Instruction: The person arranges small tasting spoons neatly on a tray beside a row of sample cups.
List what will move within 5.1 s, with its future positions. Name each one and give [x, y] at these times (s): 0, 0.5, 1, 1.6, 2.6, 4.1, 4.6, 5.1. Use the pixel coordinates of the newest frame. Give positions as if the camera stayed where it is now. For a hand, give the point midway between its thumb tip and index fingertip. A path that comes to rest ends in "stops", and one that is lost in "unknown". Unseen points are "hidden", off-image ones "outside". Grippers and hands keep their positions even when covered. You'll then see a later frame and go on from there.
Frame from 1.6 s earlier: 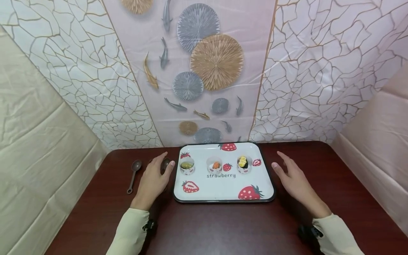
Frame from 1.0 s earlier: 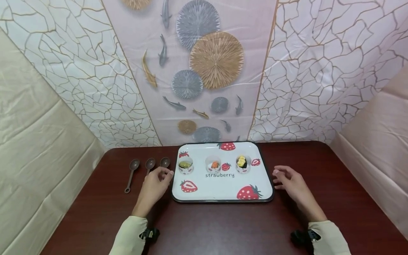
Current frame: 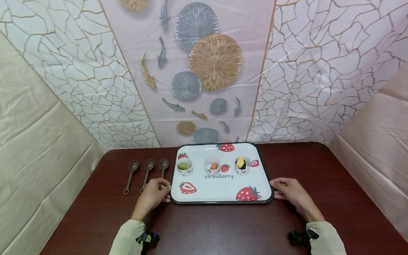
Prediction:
brown tasting spoon: [163, 171] [163, 171] [163, 171] [163, 174] [165, 173] [162, 165] [166, 160] [176, 156]
left hand: [175, 186] [174, 186] [165, 183] [163, 184] [167, 187] [166, 175] [170, 172] [179, 170]

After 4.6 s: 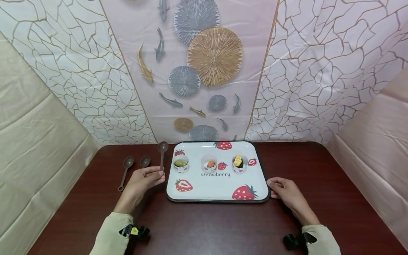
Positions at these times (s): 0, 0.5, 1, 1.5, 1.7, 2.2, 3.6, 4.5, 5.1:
brown tasting spoon: [162, 157] [173, 153] [180, 153] [186, 159] [189, 160] [191, 163] [194, 168] stops
left hand: [167, 170] [176, 168] [183, 168] [191, 173] [194, 173] [195, 176] [197, 182] [193, 182] [169, 172]

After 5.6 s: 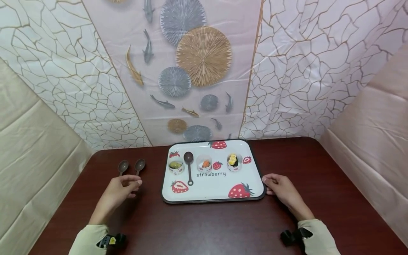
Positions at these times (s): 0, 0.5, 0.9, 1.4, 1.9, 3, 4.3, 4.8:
brown tasting spoon: [138, 171] [138, 171] [136, 177] [138, 176] [138, 176] [145, 172] [153, 162] [159, 159]
left hand: [146, 179] [138, 185] [138, 188] [139, 190] [139, 188] [147, 182] [158, 174] [164, 172]

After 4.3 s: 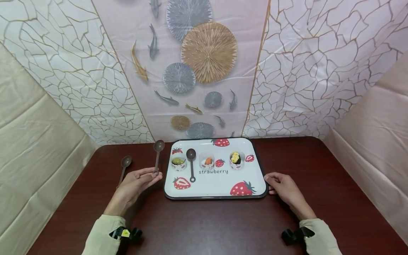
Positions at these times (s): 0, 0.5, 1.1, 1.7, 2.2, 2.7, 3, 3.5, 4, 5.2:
brown tasting spoon: [157, 157] [163, 155] [171, 155] [178, 156] [185, 154] [193, 154] [197, 154] [202, 153] [208, 154] [218, 161]
left hand: [160, 170] [167, 169] [176, 170] [182, 171] [189, 169] [197, 168] [201, 169] [208, 167] [214, 168] [223, 174]

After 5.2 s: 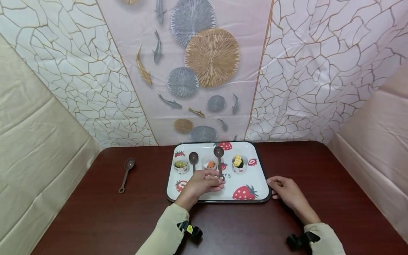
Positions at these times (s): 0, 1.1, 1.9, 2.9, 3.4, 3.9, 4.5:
left hand: [225, 177] [228, 182] [226, 182] [207, 164] [178, 162] [149, 171] [126, 182]

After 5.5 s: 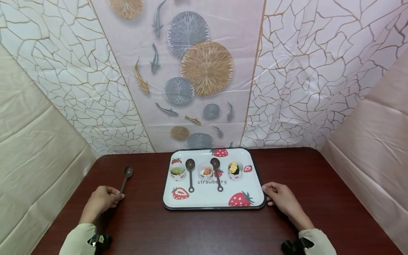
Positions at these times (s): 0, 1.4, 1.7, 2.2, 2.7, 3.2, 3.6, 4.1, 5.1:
brown tasting spoon: [124, 182] [146, 178] [146, 177] [152, 171] [160, 167] [165, 166] [171, 166] [185, 165] [203, 166]
left hand: [127, 196] [148, 187] [151, 184] [156, 180] [162, 178] [168, 180] [174, 179] [184, 178] [204, 176]

